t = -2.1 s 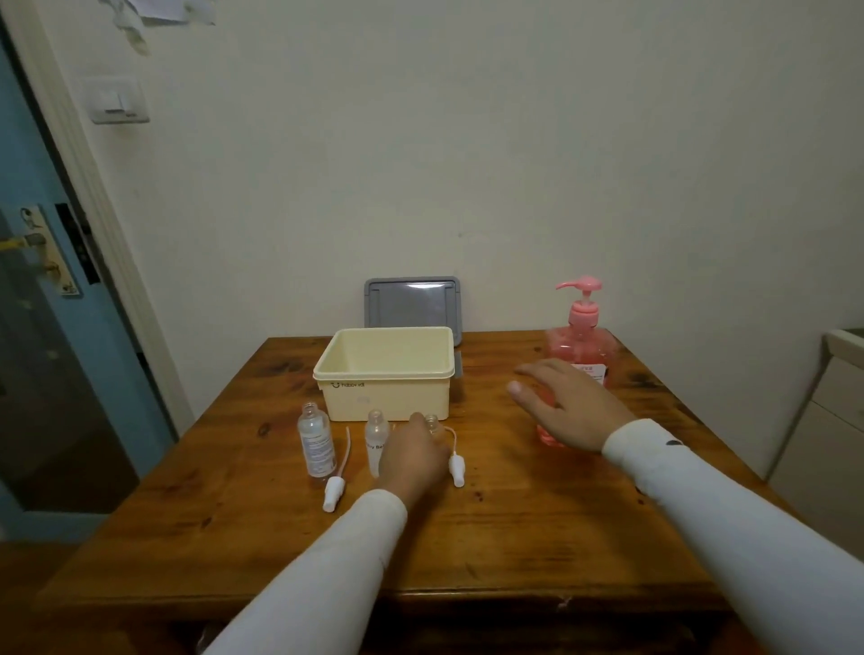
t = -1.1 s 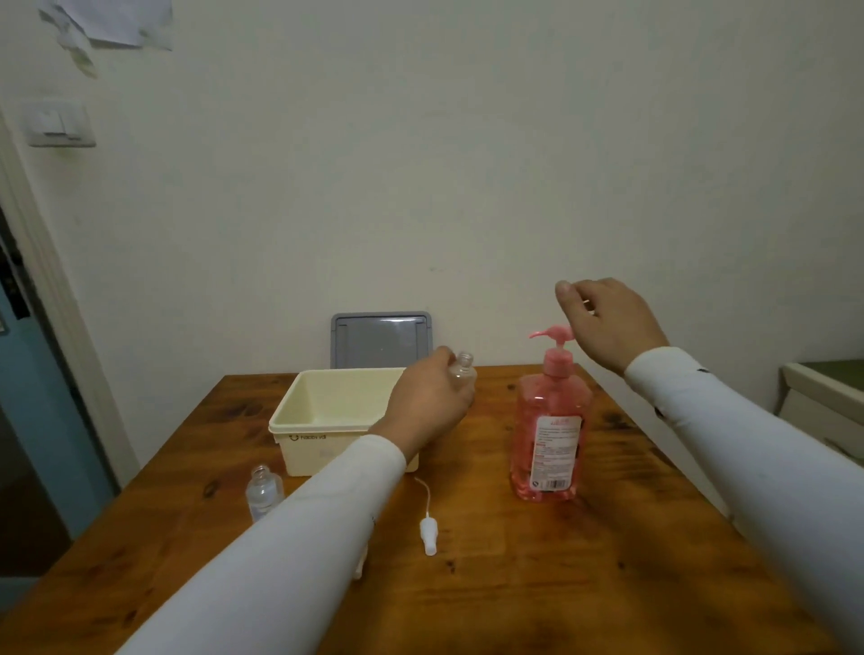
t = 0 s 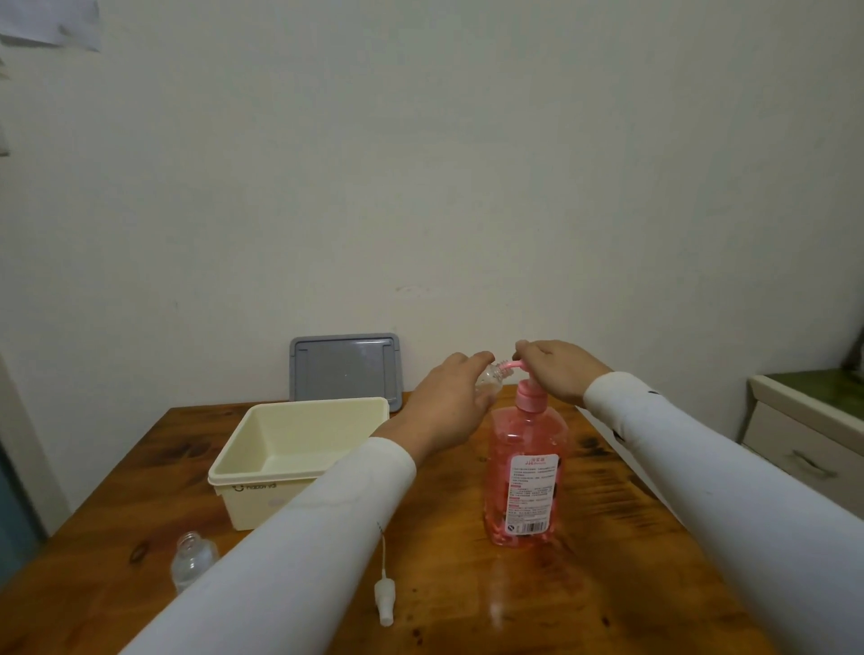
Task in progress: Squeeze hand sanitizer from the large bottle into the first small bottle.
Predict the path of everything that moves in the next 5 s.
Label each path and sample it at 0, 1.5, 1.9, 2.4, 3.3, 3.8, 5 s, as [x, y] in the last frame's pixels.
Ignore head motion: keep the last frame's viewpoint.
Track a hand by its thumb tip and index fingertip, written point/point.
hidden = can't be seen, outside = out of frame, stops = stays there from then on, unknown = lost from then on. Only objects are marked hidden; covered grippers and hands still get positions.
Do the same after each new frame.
right hand: [521, 337]/[515, 362] [523, 352]/[517, 372] [522, 357]/[513, 378] [522, 359]/[514, 379] [523, 352]/[513, 366] [521, 351]/[509, 366] [522, 354]/[515, 373]

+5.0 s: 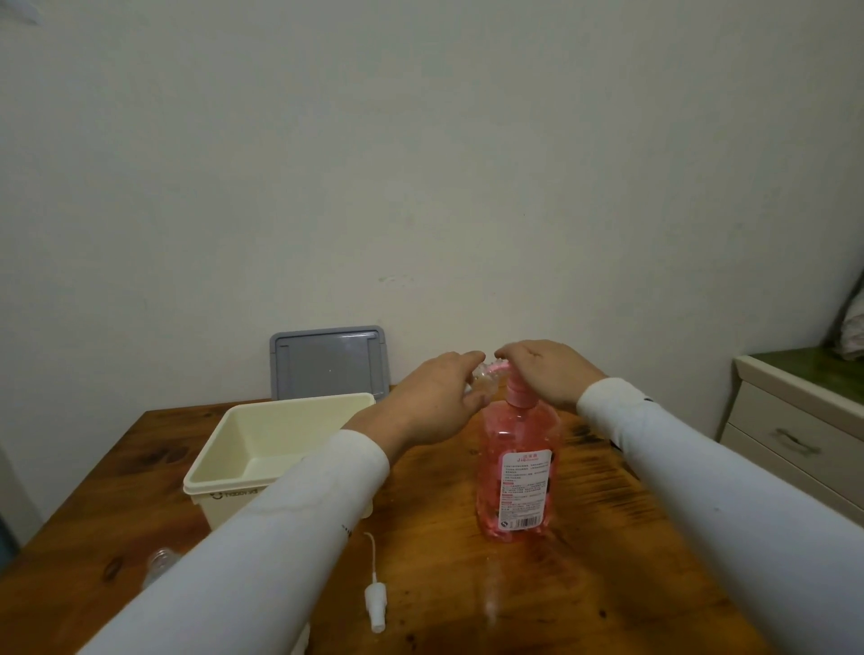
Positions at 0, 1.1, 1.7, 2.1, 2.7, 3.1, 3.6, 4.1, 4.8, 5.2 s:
right hand: [512, 344]/[505, 364] [513, 337]/[495, 344] [513, 339]/[496, 348] [514, 337]/[497, 346] [514, 339]/[497, 348] [513, 339]/[496, 346] [513, 338]/[494, 345] [512, 336]/[493, 344] [512, 348]/[492, 358] [511, 337]/[493, 348]

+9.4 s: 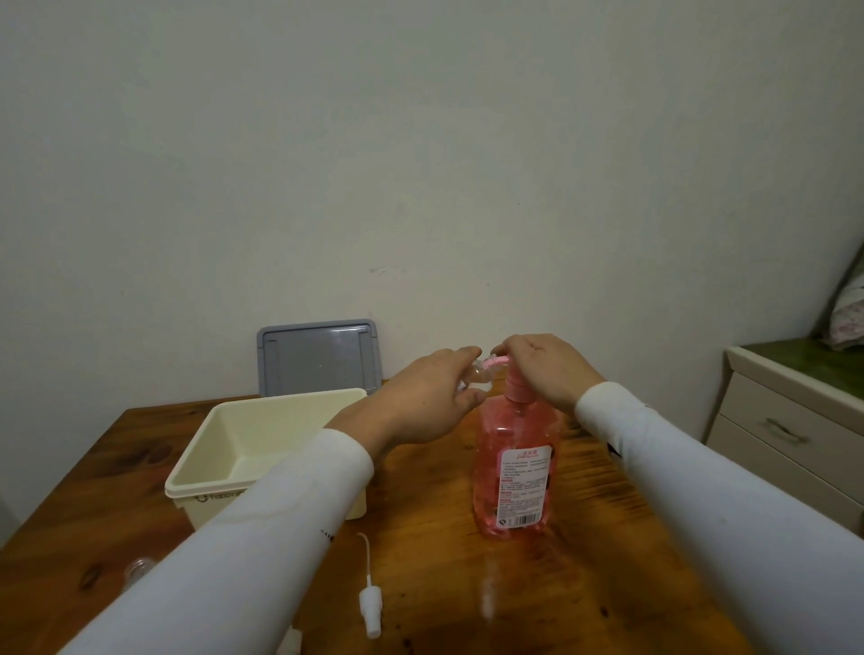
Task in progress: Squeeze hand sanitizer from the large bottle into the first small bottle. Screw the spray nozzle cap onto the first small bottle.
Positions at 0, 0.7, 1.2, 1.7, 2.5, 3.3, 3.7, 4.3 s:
small clear plastic bottle: [474, 377] [474, 371] [474, 373] [474, 373] [468, 381] [420, 403] [362, 448] [329, 477]
left hand: [488, 385]/[483, 339] [486, 380]/[483, 334] [486, 382]/[483, 336] [488, 382]/[483, 337] [492, 383]/[482, 353] [444, 402]/[428, 369] [385, 443]/[367, 412] [353, 472]/[335, 437]
right hand: [512, 337]/[493, 357] [511, 330]/[489, 347] [513, 333]/[491, 350] [514, 332]/[491, 346] [508, 311]/[499, 339] [466, 354]/[460, 349] [400, 545]/[380, 512] [387, 608]/[358, 598]

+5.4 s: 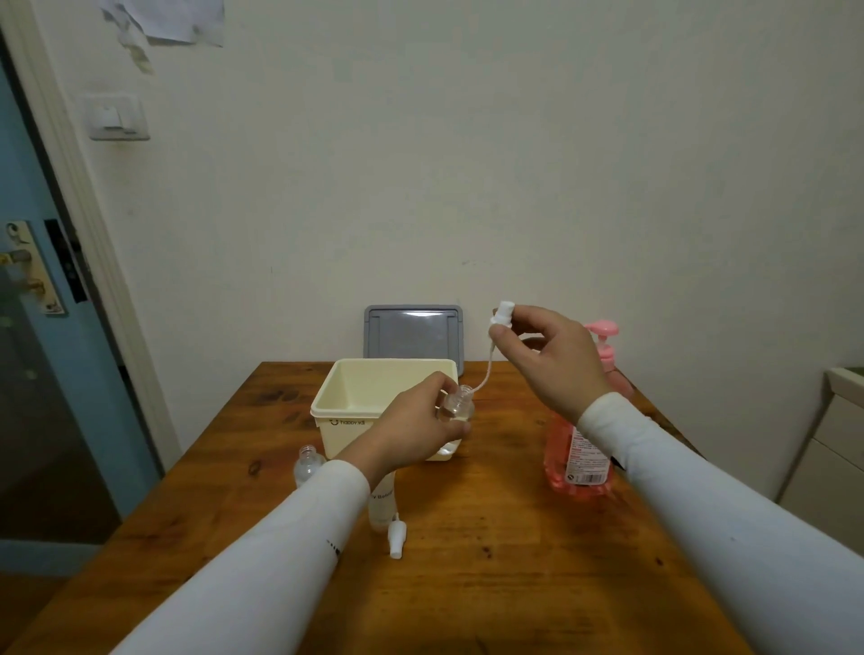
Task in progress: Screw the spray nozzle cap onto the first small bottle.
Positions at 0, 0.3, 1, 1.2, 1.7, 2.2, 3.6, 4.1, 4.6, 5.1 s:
small clear plastic bottle: [454, 416] [453, 419] [466, 412] [466, 415] [474, 418] [468, 416] [473, 418] [478, 399] [486, 410] [481, 409]
white spray nozzle cap with tube: [502, 319] [504, 315] [487, 363] [488, 370] [506, 378] [502, 381] [506, 381] [489, 354] [493, 353] [488, 359]
left hand: [472, 422]/[461, 388] [473, 424]/[463, 390] [487, 413]/[474, 381] [488, 413]/[477, 384] [498, 418]/[493, 383] [495, 421]/[489, 389] [499, 417]/[492, 386] [497, 385]/[481, 365] [500, 391]/[504, 382] [493, 394]/[492, 379]
right hand: [496, 323]/[491, 308] [500, 319]/[496, 304] [482, 370]/[477, 355] [483, 377]/[479, 349] [477, 375]/[492, 377] [483, 384]/[491, 392] [480, 376]/[491, 391] [473, 354]/[468, 368] [484, 358]/[466, 364] [479, 360]/[468, 379]

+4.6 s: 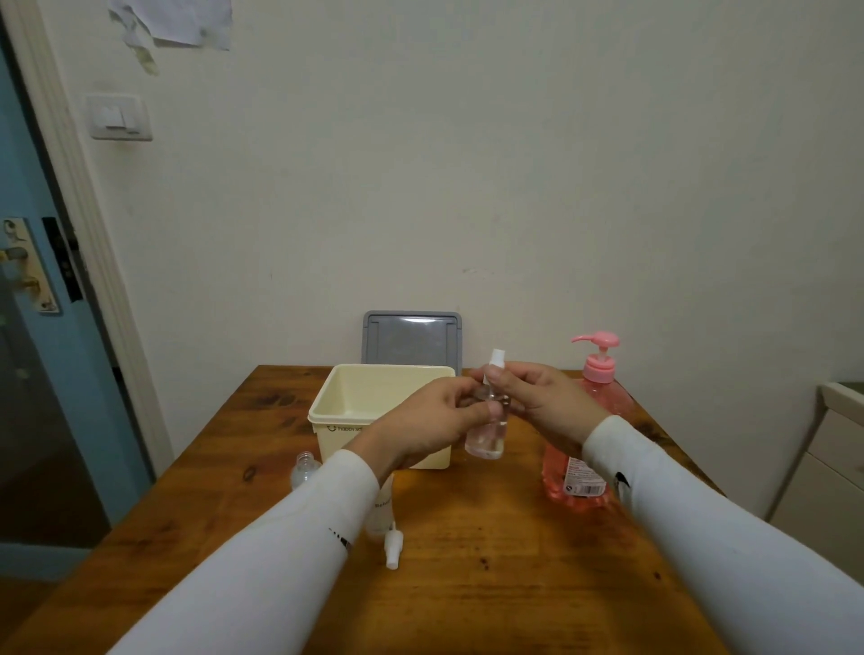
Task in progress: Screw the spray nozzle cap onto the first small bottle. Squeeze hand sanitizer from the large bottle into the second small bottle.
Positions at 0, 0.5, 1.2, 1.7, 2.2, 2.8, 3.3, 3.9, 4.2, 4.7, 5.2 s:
small clear plastic bottle: [487, 420] [482, 419] [477, 470] [469, 500] stops
white spray nozzle cap with tube: [495, 363] [490, 369] [478, 435] [468, 468] stops
small clear bottle with blue-print label: [381, 512] [381, 512] [381, 512] [381, 512] [378, 507] [376, 501] [448, 399] [555, 358] [568, 349] stops
left hand: [502, 401]/[506, 392] [495, 405]/[493, 388] [497, 465]/[481, 445] [487, 497]/[471, 474] [443, 450]/[435, 407] [391, 493]/[380, 475] [456, 401]/[443, 370] [555, 369]/[546, 339] [563, 360]/[565, 327] [568, 359]/[565, 334] [570, 356]/[567, 332]
right hand: [487, 368]/[468, 374] [481, 370]/[469, 388] [499, 402]/[490, 398] [509, 420]/[502, 416] [498, 449]/[502, 426] [493, 481]/[504, 440] [536, 397]/[539, 362] [607, 310]/[598, 341] [600, 315]/[599, 347] [597, 319]/[579, 335] [597, 317]/[589, 333]

